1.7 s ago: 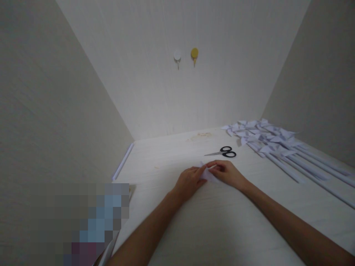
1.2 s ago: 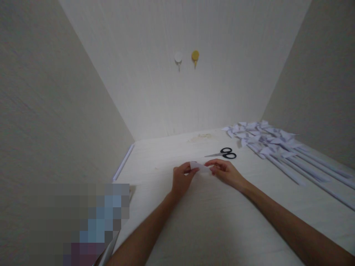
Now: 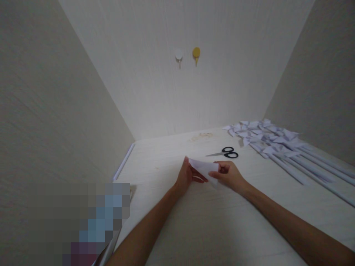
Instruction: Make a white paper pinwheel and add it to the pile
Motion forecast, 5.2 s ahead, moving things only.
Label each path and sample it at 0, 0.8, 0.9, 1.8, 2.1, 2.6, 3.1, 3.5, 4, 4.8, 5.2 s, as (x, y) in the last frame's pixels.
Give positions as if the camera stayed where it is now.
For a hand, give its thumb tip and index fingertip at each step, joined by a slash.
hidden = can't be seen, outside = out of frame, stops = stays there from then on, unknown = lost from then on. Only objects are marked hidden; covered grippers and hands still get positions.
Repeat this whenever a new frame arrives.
white paper square: (204, 169) (202, 174) (200, 173) (202, 173) (204, 176) (205, 179) (207, 169) (201, 173) (200, 172) (197, 164) (197, 165)
left hand: (188, 156)/(205, 168) (197, 163)/(198, 165) (196, 162)/(197, 165) (202, 170)/(204, 172) (206, 172)/(208, 176) (210, 178)/(211, 183) (203, 168)/(201, 166) (191, 162)/(184, 155) (190, 160)/(190, 159) (185, 158)/(183, 162) (186, 158)/(183, 162)
right hand: (209, 174)/(217, 175) (216, 170)/(207, 166) (216, 175)/(203, 174) (209, 178)/(206, 179) (208, 170)/(207, 173) (206, 171)/(210, 172) (214, 163)/(217, 165) (217, 166)/(208, 168) (214, 174)/(208, 174) (211, 173)/(206, 173) (213, 171)/(208, 171)

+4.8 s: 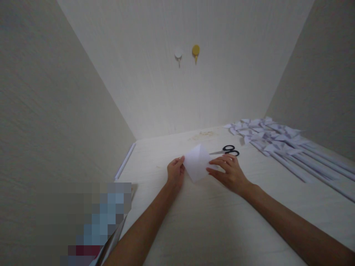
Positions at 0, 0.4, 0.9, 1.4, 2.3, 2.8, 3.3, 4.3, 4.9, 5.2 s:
white paper square: (197, 163) (197, 164) (206, 165) (203, 175) (201, 170) (206, 178) (208, 178) (209, 177) (212, 178) (213, 182)
left hand: (185, 157)/(184, 160) (186, 157)/(183, 161) (196, 166)/(190, 166) (199, 167)/(200, 162) (200, 166)/(201, 160) (210, 174)/(213, 166) (211, 175)/(214, 166) (206, 171)/(212, 166) (209, 173)/(209, 165) (210, 178)/(211, 166)
right hand: (212, 171)/(207, 171) (214, 169)/(209, 169) (218, 168)/(211, 169) (217, 173)/(210, 175) (211, 180)/(207, 180) (208, 170)/(211, 171) (209, 169)/(212, 171) (209, 168)/(218, 168) (210, 172)/(215, 169) (216, 167)/(212, 165)

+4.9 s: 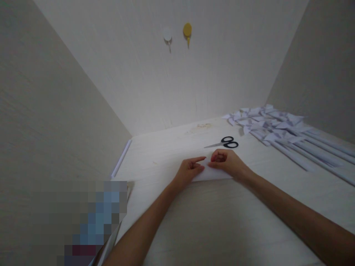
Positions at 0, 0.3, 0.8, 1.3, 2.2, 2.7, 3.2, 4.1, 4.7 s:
white paper square: (209, 172) (211, 176) (213, 184) (212, 184) (217, 170) (217, 169) (213, 168) (200, 162) (206, 157)
left hand: (206, 167)/(207, 158) (207, 172)/(208, 159) (209, 178)/(211, 161) (210, 178)/(211, 161) (216, 171)/(217, 164) (219, 184)/(223, 172) (223, 190)/(220, 168) (210, 182)/(197, 161) (218, 183)/(205, 164)
right hand: (207, 166)/(213, 162) (214, 160)/(209, 158) (214, 174)/(209, 170) (214, 173)/(211, 168) (215, 160)/(219, 156) (216, 159)/(219, 157) (215, 157)/(218, 157) (207, 162)/(202, 158) (206, 164)/(209, 152)

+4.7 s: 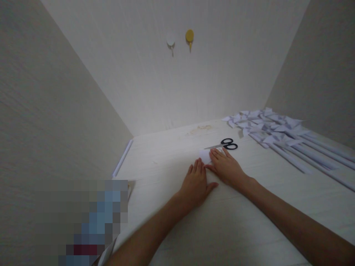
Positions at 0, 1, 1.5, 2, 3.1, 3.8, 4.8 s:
white paper square: (206, 157) (194, 158) (197, 154) stops
left hand: (218, 184)/(205, 165) (205, 172)/(189, 156) (205, 172)/(202, 159) (193, 166)/(183, 157) (203, 171)/(202, 159) stops
right hand: (206, 165)/(209, 153) (207, 176)/(203, 161) (204, 176)/(201, 161) unknown

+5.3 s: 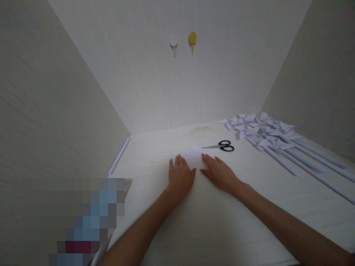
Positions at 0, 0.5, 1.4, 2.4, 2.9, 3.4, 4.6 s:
left hand: (195, 167)/(184, 158) (193, 168)/(176, 159) (192, 169)/(178, 158) (192, 167)/(183, 155) (187, 156)/(187, 156) (184, 157)/(184, 155) (191, 163)/(193, 162)

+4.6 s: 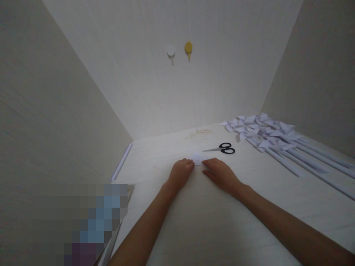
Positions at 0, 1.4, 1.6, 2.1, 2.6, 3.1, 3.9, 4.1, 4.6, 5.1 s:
white paper square: (197, 159) (197, 152) (195, 156) (193, 156) (194, 155) (193, 148) (191, 148) (191, 149) (189, 148) (192, 148)
black-handled scissors: (220, 149) (220, 149) (220, 149) (220, 148) (222, 150) (226, 151) (219, 162) (219, 162) (218, 167) (217, 170)
left hand: (193, 167)/(195, 166) (179, 151)/(185, 155) (182, 151)/(193, 158) (193, 162)/(194, 159) (196, 162)/(194, 158) (198, 154)/(197, 155) (196, 155)/(194, 157) (195, 155)/(193, 156) (193, 154)/(194, 155) (196, 155)/(198, 156)
right hand: (205, 171)/(201, 163) (218, 150)/(217, 150) (214, 156)/(212, 153) (225, 145)/(223, 145) (228, 151)/(226, 150) (232, 155)/(234, 155) (219, 169)/(229, 172) (219, 169)/(229, 171) (217, 177)/(229, 175) (216, 180)/(228, 176)

